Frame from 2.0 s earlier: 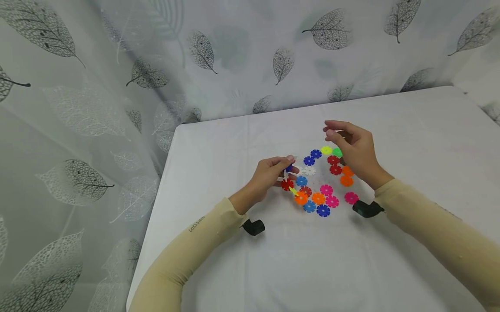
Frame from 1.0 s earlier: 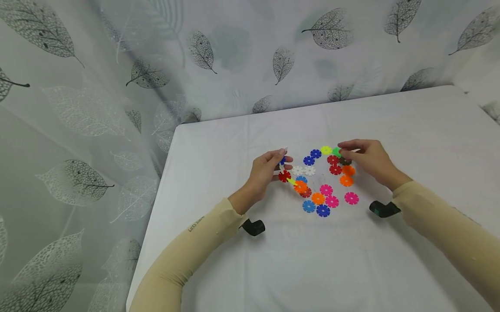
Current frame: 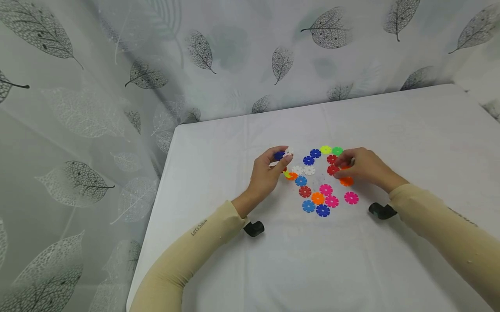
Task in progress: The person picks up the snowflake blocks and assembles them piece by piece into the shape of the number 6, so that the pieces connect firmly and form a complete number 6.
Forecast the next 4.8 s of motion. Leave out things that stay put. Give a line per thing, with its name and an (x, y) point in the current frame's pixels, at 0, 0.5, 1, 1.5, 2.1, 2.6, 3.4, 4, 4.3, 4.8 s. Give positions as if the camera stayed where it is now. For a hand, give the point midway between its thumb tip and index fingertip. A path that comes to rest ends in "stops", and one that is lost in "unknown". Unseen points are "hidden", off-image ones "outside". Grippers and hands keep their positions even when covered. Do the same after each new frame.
multicolored snowflake block chain: (285, 171) (284, 172) (287, 174) (287, 176) (288, 178) (289, 178) (285, 184) (280, 183) (282, 185) (285, 186)
red snowflake block: (332, 170) (325, 167) (311, 151) (305, 150) (302, 153) (301, 155) (297, 161) (281, 158) stops
left hand: (292, 152) (291, 152) (295, 155) (296, 157) (298, 158) (298, 159) (297, 159) (283, 156) stops
right hand: (338, 171) (331, 166) (318, 151) (312, 150) (310, 154) (309, 157) (310, 156) (337, 146) (353, 143) (357, 157)

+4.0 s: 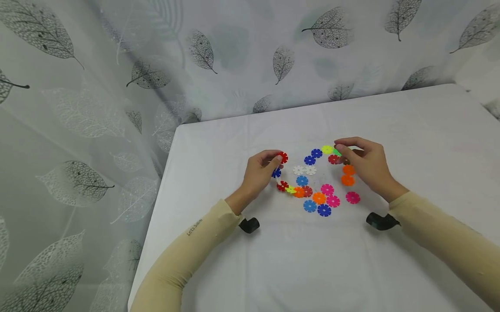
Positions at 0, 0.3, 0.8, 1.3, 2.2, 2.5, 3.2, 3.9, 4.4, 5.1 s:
multicolored snowflake block chain: (281, 183) (284, 184) (287, 185) (287, 186) (288, 187) stops
red snowflake block: (283, 158) (282, 160) (284, 160) (284, 161) (287, 163) (289, 162) (290, 162) (291, 163) stops
orange snowflake block: (348, 170) (348, 170) (348, 170) (348, 170) (342, 169) (330, 162) (305, 155) (300, 156) (299, 159) (299, 163)
left hand: (284, 155) (284, 157) (285, 158) (285, 159) (287, 161) (289, 161) (290, 161) stops
right hand: (339, 145) (355, 142) (358, 156) (353, 170) (345, 164) (335, 159) (312, 155) (307, 156) (305, 157) (306, 163)

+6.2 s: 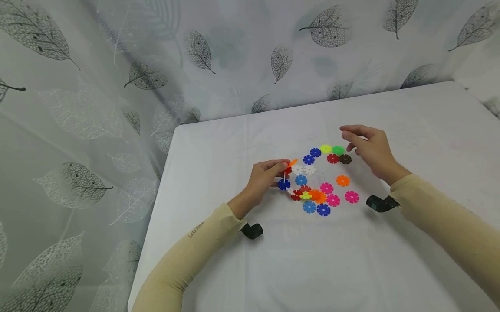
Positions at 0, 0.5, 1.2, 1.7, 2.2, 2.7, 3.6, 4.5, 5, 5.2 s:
multicolored snowflake block chain: (289, 191) (290, 191) (288, 193) (288, 193) (288, 194) (288, 194) (288, 194) (290, 197) (289, 199) (287, 203)
red snowflake block: (286, 169) (284, 168) (281, 168) (280, 169) (281, 170) (282, 171) (282, 171) (283, 172) (281, 174) (282, 184)
brown snowflake block: (345, 159) (345, 159) (344, 159) (337, 161) (311, 162) (303, 162) (298, 163) (298, 166) stops
left hand: (290, 163) (294, 165) (290, 166) (292, 168) (293, 169) stops
right hand: (345, 130) (351, 153) (350, 160) (342, 159) (318, 162) (310, 161) (305, 163) (304, 167) stops

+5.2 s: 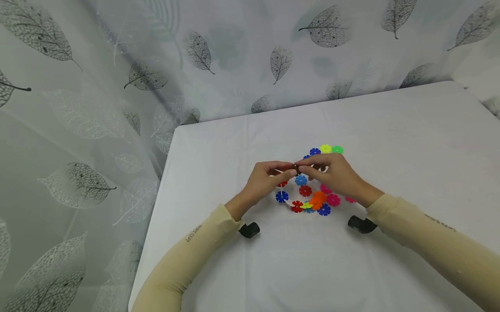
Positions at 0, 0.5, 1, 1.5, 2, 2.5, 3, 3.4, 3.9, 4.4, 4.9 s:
red snowflake block: (282, 183) (275, 179) (272, 179) (273, 179) (274, 180) (275, 179) (277, 181) stops
brown snowflake block: (296, 168) (283, 164) (279, 163) (278, 164) (280, 163) (283, 164) (285, 167) stops
pink snowflake block: (326, 189) (326, 189) (326, 189) (326, 189) (326, 189) (326, 186) (309, 170) (299, 165) (296, 163) (295, 166) (296, 167)
left hand: (296, 169) (284, 164) (281, 163) (281, 164) (282, 163) (284, 163) (285, 165) (286, 165) (286, 166) stops
right hand: (302, 166) (332, 136) (345, 141) (334, 169) (327, 186) (328, 185) (314, 171) (305, 165) (303, 164) (303, 168) (304, 169)

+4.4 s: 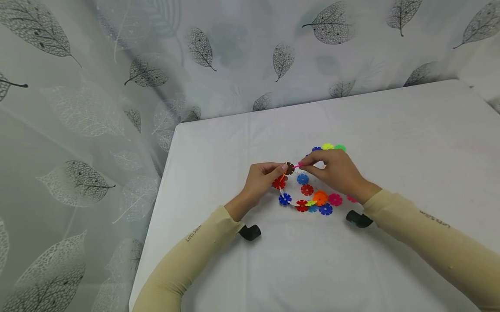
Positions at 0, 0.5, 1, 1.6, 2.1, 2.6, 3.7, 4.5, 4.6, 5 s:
orange snowflake block: (344, 181) (344, 181) (344, 181) (344, 181) (344, 181) (344, 181) (330, 178) (307, 163) stops
right hand: (305, 169) (306, 170) (306, 172) (308, 174) (338, 143) (350, 163) (333, 176) (315, 164) stops

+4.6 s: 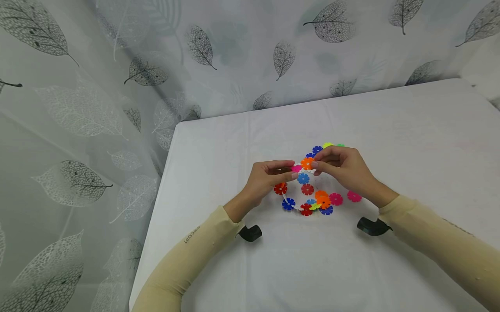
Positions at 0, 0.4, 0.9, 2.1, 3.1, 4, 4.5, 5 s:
red snowflake block: (280, 188) (281, 188) (282, 189) (281, 189) (279, 191) (278, 193) (280, 197) (279, 198)
pink snowflake block: (296, 168) (295, 168) (295, 169) (296, 169) (287, 172) (282, 171) stops
orange snowflake block: (307, 163) (306, 164) (304, 165) (302, 166) (295, 166) (289, 164) stops
left hand: (297, 169) (296, 169) (297, 169) (297, 170) (292, 164) (287, 164) stops
right hand: (316, 163) (314, 164) (312, 166) (309, 170) (329, 139) (348, 137) (341, 155) (339, 158)

